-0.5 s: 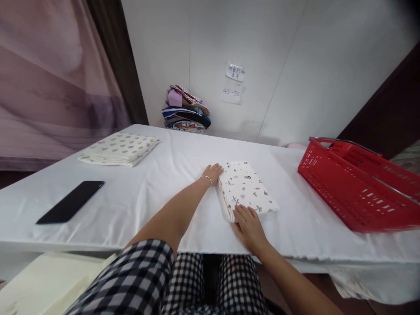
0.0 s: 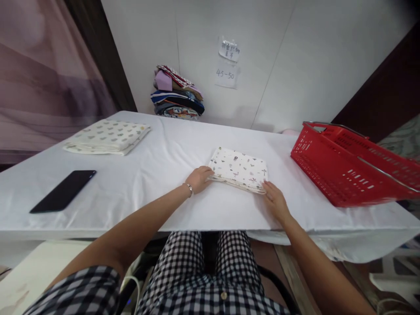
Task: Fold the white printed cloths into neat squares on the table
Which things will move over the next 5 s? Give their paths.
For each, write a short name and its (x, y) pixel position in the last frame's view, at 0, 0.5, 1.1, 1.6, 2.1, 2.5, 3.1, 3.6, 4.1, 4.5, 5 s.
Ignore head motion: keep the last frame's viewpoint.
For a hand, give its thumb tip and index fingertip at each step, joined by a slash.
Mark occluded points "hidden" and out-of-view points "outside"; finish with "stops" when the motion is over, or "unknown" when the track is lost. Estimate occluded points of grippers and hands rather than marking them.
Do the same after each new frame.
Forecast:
folded white cloth with small dark prints: (238, 170) (238, 169) (238, 169) (237, 170) (238, 170) (235, 169) (237, 170) (234, 175) (232, 184) stops
left hand: (211, 181)/(216, 175) (208, 175)/(212, 173) (209, 175)/(212, 168) (214, 181)/(214, 180) (225, 175)/(224, 169) (223, 175)/(222, 168) (217, 165)/(214, 161) (210, 175)/(206, 170) (203, 186)/(197, 178) (204, 185)/(198, 182) (207, 178)/(197, 174)
right hand: (266, 195)/(261, 184) (259, 194)/(254, 187) (256, 194)/(251, 187) (259, 196)/(253, 190) (231, 190)/(232, 177) (245, 176)/(247, 169) (248, 176)/(253, 170) (248, 182)/(245, 179) (256, 188)/(259, 179) (253, 186)/(257, 176) (252, 178)/(259, 170)

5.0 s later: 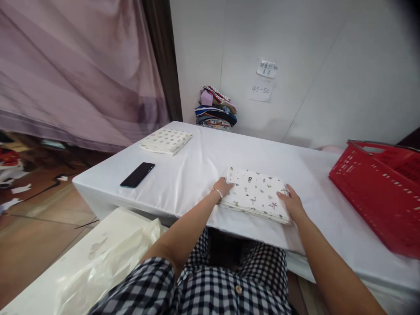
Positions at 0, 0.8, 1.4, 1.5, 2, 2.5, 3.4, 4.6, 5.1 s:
folded white cloth with small dark prints: (257, 193) (245, 187) (246, 188) (246, 188) (248, 191) (253, 188) (244, 190) (246, 187) (245, 190)
left hand: (233, 184)/(224, 178) (235, 184)/(229, 174) (234, 185)/(229, 174) (234, 184)/(229, 174) (219, 189)/(215, 180) (235, 189)/(230, 188) (223, 180)/(223, 188) (227, 181)/(224, 189) (226, 184)/(224, 188)
right hand: (278, 192)/(287, 185) (248, 187)/(252, 179) (245, 179)/(246, 172) (250, 177)/(250, 171) (260, 178)/(263, 177) (270, 196)/(274, 198) (255, 186)/(256, 178) (222, 194)/(222, 189) (264, 194)/(268, 187)

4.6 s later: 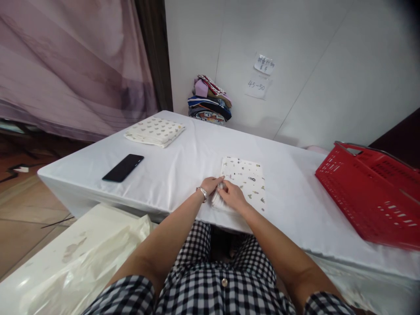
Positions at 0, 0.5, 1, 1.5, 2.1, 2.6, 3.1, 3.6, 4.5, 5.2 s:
folded white cloth with small dark prints: (243, 183) (241, 186) (250, 185) (254, 185) (236, 168) stops
left hand: (224, 177)/(220, 185) (222, 180)/(220, 184) (247, 198)/(245, 200) (220, 176)/(229, 168) (207, 173)/(213, 165) (221, 178)/(225, 173) (235, 179)/(238, 177) (230, 175)/(231, 173) (230, 177)/(232, 174) (230, 177)/(233, 177)
right hand: (219, 190)/(218, 185) (260, 190)/(263, 183) (267, 171)/(266, 162) (276, 203)/(281, 194) (260, 173)/(260, 165) (251, 186)/(247, 181) (251, 185)/(248, 182) (252, 186)/(249, 183) stops

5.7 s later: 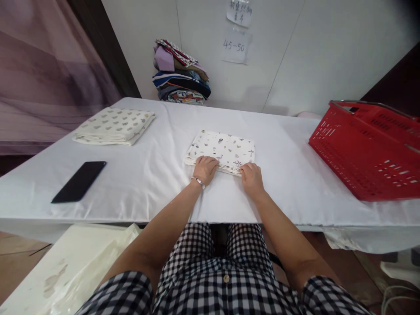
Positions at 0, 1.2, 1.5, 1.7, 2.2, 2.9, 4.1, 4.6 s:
left hand: (217, 165)/(220, 164) (186, 158)/(188, 157) (190, 156)/(188, 160) (187, 155)/(186, 160) (182, 162)/(189, 156) (186, 164)/(191, 158) (188, 157)/(191, 156) (187, 161)/(191, 159)

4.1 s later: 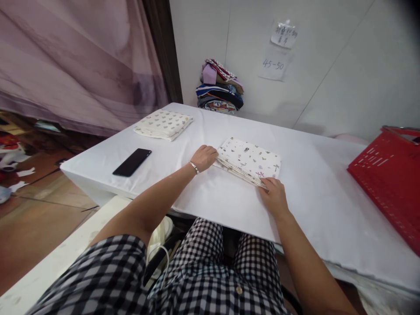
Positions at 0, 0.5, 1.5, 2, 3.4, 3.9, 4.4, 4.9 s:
left hand: (216, 159)/(218, 158) (213, 162)/(217, 161) (230, 169)/(232, 161) (222, 163)/(223, 157) (225, 161)/(226, 158) (222, 154)/(222, 148) (216, 171)/(217, 165) (231, 173)/(228, 163)
right hand: (262, 187)/(259, 180) (262, 187)/(259, 179) (262, 191)/(259, 180) (258, 191)/(256, 179) (258, 172)/(261, 166) (258, 172)/(261, 166) (261, 177)/(261, 173) (243, 178)/(245, 171)

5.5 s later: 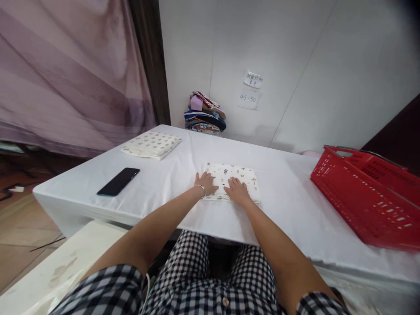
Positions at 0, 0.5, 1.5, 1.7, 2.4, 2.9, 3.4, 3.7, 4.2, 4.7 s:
left hand: (219, 185)/(216, 177) (218, 181)/(213, 173) (218, 181)/(213, 173) (218, 181)/(214, 173) (218, 181)/(214, 173) (214, 186)/(212, 180) (207, 186)/(204, 178) (204, 184)/(202, 178) (215, 198)/(218, 188) (213, 198)/(215, 189)
right hand: (226, 187)/(228, 180) (232, 184)/(233, 178) (236, 187)/(237, 182) (239, 189)/(240, 184) (252, 191)/(254, 185) (252, 191)/(254, 185) (255, 194)/(256, 187) (248, 196)/(244, 192) (244, 201)/(241, 193) (239, 203)/(238, 193)

